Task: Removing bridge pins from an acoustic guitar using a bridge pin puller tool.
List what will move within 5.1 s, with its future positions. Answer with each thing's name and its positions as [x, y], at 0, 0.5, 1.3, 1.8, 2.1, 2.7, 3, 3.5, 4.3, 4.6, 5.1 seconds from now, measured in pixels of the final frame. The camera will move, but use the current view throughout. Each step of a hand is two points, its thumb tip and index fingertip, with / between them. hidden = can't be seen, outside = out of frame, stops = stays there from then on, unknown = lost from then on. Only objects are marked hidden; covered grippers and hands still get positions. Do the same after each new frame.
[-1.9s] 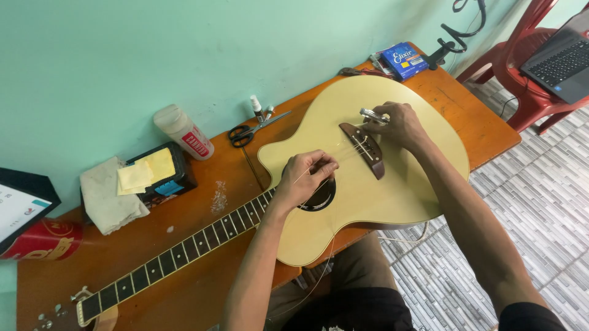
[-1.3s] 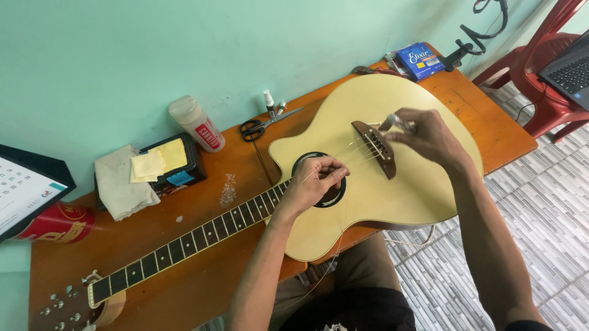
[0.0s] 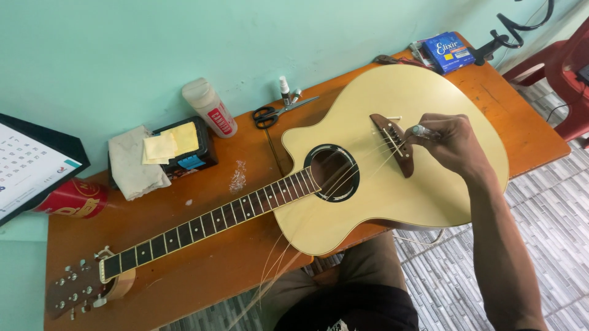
clear-handled screwdriver: [429, 134] [410, 107] [323, 106] [282, 118] [289, 123] [458, 128] [436, 129] [411, 136] [440, 127] [433, 128] [412, 136]
bronze guitar string: [276, 280] [224, 203] [175, 225] [161, 227] [141, 244] stops
right hand: [405, 137]/[406, 141] [390, 112]/[389, 111] [319, 109]/[322, 107] [280, 129]/[276, 120] [281, 134]/[274, 124] [448, 124]/[449, 122] [420, 128]/[434, 123] [397, 136]/[409, 134] [424, 126]/[431, 120] [433, 126]/[428, 121] [413, 134]/[416, 136]

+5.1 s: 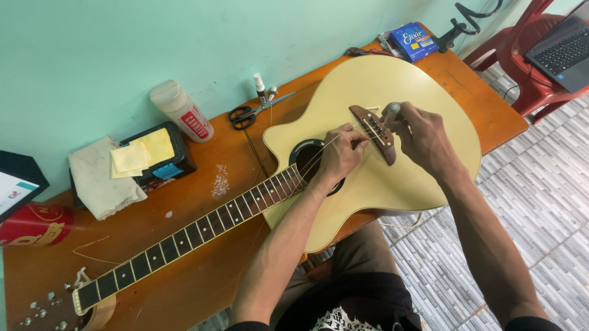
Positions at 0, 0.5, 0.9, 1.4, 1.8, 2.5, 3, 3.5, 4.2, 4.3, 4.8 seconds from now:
clear-handled screwdriver: [389, 120] [361, 138] [355, 143] [377, 123] [403, 124] [386, 124] [371, 128] [356, 150] [397, 119] [401, 119] [396, 122]
bronze guitar string: [322, 152] [322, 151] [323, 171] stops
left hand: [367, 141]/[369, 140] [363, 142]/[365, 144] [350, 155]/[352, 149] [356, 155]/[353, 151] [352, 153]/[354, 148] stops
right hand: [390, 118]/[393, 120] [364, 136]/[361, 132] [358, 146]/[349, 142] [376, 131]/[375, 121] [401, 123]/[397, 121] [386, 125]/[388, 121] [376, 128]/[376, 125] [357, 158]/[350, 151] [392, 124]/[395, 111] [397, 124]/[400, 109] [395, 126]/[395, 113]

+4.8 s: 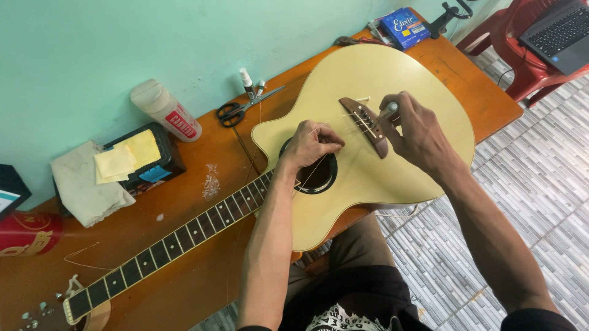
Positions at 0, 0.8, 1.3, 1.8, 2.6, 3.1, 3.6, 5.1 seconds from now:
clear-handled screwdriver: [386, 115] [381, 116] [351, 140] [348, 143] [389, 120] [381, 124] [380, 123] [388, 90]
black bridge pin: [369, 120] [369, 120] [369, 120] [369, 120] [370, 120] [372, 120] [374, 119] [370, 99]
bronze guitar string: [317, 166] [317, 166] [315, 167] [314, 167] [318, 163] [319, 166] [325, 167] [329, 148]
left hand: [340, 149]/[343, 144] [341, 148]/[344, 143] [339, 147]/[344, 141] [340, 147]/[344, 144] [341, 147]/[344, 139] [343, 148]/[345, 141] [352, 141]/[356, 135] [351, 144]/[353, 137]
right hand: [385, 119]/[384, 106] [378, 121]/[379, 109] [354, 143]/[348, 139] [348, 152]/[339, 145] [383, 126]/[380, 128] [381, 123]/[383, 128] [374, 128]/[382, 124] [374, 98]/[368, 88]

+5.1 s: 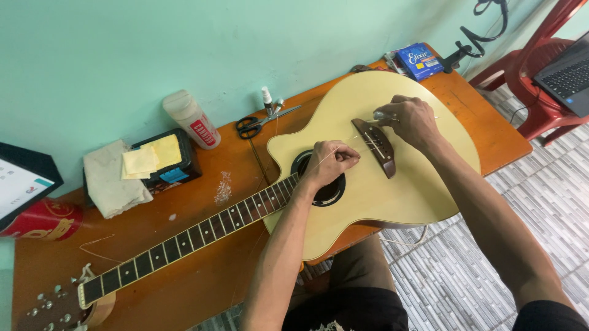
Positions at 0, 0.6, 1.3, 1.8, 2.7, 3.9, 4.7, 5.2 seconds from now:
clear-handled screwdriver: [396, 117] [383, 110] [243, 141] [240, 141] [348, 79] [394, 152] [422, 114] [413, 108]
white bridge pin: [373, 121] [359, 114] [231, 156] [225, 156] [201, 176] stops
black bridge pin: [378, 123] hidden hidden hidden [229, 162] stops
bronze guitar string: [336, 165] [312, 181] [243, 200] [223, 209] [252, 205] [350, 172] [309, 263] [294, 269]
left hand: [356, 163]/[359, 157] [354, 162]/[350, 169] [275, 189]/[275, 192] [247, 201]/[249, 197] [260, 198]/[259, 192] [365, 163]/[365, 165] unknown
right hand: [382, 123]/[377, 113] [376, 109]/[367, 106] [239, 152]/[237, 145] [235, 152]/[232, 144] [332, 71]/[324, 84] [388, 150]/[380, 145] [422, 115]/[405, 117] [405, 110]/[391, 114]

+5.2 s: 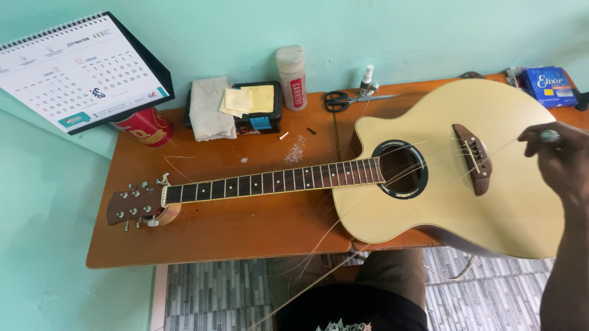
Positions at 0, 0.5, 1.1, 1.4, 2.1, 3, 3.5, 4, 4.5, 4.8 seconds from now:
clear-handled screwdriver: [552, 139] [545, 89] [419, 97] [414, 105] [586, 151] [531, 149] [471, 148] [458, 157] [495, 150] [507, 150]
bronze guitar string: [354, 256] [298, 152] [263, 196] [244, 191] [213, 179] stops
thin guitar string: [410, 158] [410, 158] [410, 158] [410, 158] [411, 156] [418, 148] [421, 146] [428, 135] stops
right hand: [539, 138]/[520, 138] [514, 90]/[507, 94] [416, 94]/[412, 96] [410, 108]/[408, 104] [567, 142]/[567, 142] [518, 151]/[546, 131] [475, 152]/[476, 138] [451, 161]/[458, 149] [487, 152]/[493, 148] [487, 155]/[499, 150]

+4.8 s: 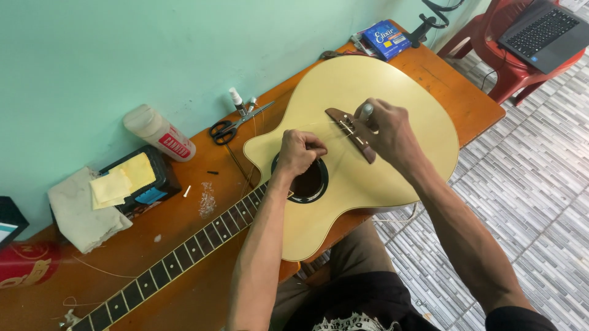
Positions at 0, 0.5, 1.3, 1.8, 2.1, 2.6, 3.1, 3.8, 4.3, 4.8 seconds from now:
clear-handled screwdriver: [363, 117] [327, 142] [323, 148] [383, 120] [375, 124] [361, 134] [375, 120] [335, 104] [212, 143] [212, 136]
black bridge pin: [352, 127] [352, 127] [352, 127] [352, 127] [358, 131] [357, 130] [359, 128] [313, 123] [207, 162] [208, 166]
thin guitar string: [304, 131] [301, 130] [298, 133] [305, 135] [309, 137] [305, 142] [304, 139] [304, 152] [298, 164] [304, 159]
left hand: [326, 151]/[328, 149] [320, 154]/[321, 155] [306, 161]/[316, 157] [335, 152]/[332, 148] [345, 140]/[338, 143] [345, 139]/[345, 146] [341, 141]/[344, 150] [327, 161]/[330, 161] [307, 176]/[310, 177] [312, 174]/[314, 174]
right hand: [351, 127]/[357, 120] [333, 151]/[329, 148] [328, 147]/[325, 145] [373, 130]/[379, 128] [362, 138]/[370, 133] [364, 139]/[361, 127] [365, 128]/[367, 119] [324, 123]/[324, 119] [216, 157]/[210, 150] [213, 152]/[207, 142]

